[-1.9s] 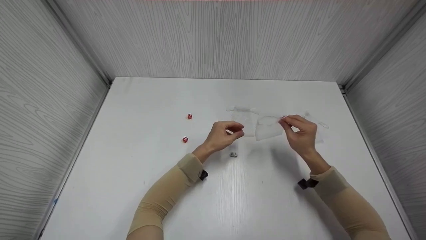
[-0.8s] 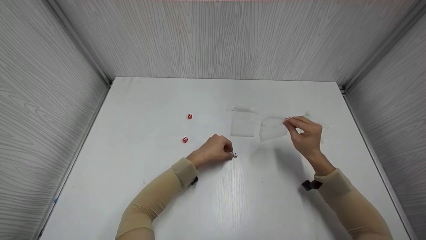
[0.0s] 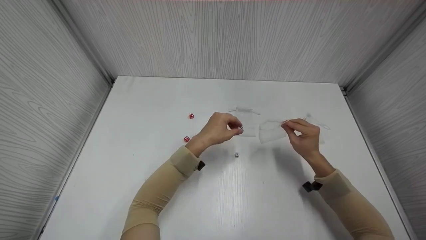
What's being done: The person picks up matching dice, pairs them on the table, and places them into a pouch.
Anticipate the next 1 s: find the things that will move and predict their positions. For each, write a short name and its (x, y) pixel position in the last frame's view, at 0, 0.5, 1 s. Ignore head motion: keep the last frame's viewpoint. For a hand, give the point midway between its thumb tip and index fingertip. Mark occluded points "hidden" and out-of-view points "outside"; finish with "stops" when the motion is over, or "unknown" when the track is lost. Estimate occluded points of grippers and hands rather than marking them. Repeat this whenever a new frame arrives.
white die: (241, 129) (259, 121) (261, 140)
left hand: (239, 127) (257, 120) (265, 120)

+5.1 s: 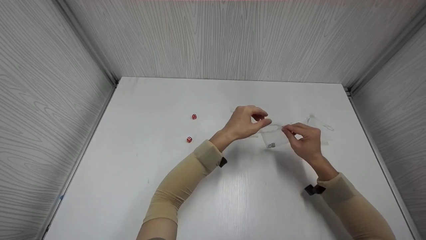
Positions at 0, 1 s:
white die: (270, 146) (260, 144)
white die: (273, 145) (263, 143)
left hand: (266, 117) (258, 123)

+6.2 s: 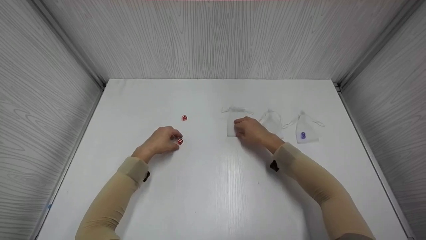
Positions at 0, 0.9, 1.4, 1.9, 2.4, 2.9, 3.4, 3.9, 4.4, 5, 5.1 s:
red die: (180, 141) (191, 140) (218, 146) (229, 154) (232, 156) stops
red die: (184, 118) (184, 118) (184, 118) (184, 118) (184, 118) (184, 118) (184, 118) (186, 117) (210, 132) (229, 152) (229, 153)
left hand: (178, 139) (191, 139) (216, 145) (225, 152) (226, 152) (196, 123) (180, 113) (184, 115) (209, 130) (226, 150) (227, 152)

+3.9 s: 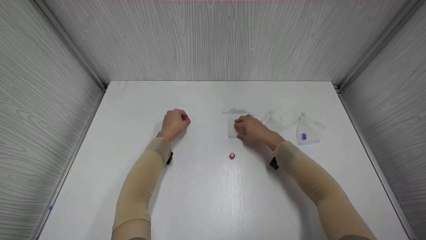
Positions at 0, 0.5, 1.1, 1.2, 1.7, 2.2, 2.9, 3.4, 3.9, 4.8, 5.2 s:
red die: (187, 119) (212, 133) (230, 153) (231, 154) stops
left hand: (185, 117) (210, 131) (228, 152) (228, 153) (228, 155) (220, 136) (226, 115) (224, 109) (223, 114) (234, 114) (231, 117)
right hand: (233, 129) (234, 130) (236, 131) (236, 131) (234, 128) (235, 126) (231, 121) (238, 118) (244, 115) (238, 117) (245, 115)

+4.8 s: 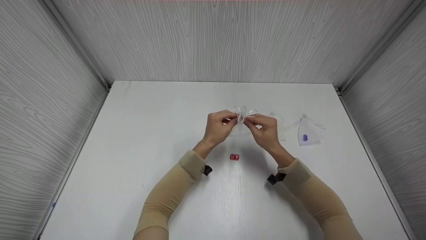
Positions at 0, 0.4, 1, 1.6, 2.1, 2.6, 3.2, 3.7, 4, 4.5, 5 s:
red die: (232, 157) (232, 157) (232, 157) (232, 157) (232, 155) (224, 138) (237, 124) (244, 142) (249, 139) stops
sheer white drawstring pouch: (240, 125) (244, 123) (243, 124) (246, 129) (246, 130) (248, 131) (246, 132) (248, 134) (249, 133) stops
left hand: (237, 114) (234, 117) (237, 123) (228, 149) (231, 153) (223, 136) (236, 122) (228, 126) (222, 136) (233, 152) (236, 153)
right hand: (240, 117) (247, 115) (245, 118) (250, 120) (249, 121) (251, 122) (249, 123) (251, 122) (252, 121) (255, 119) (255, 118)

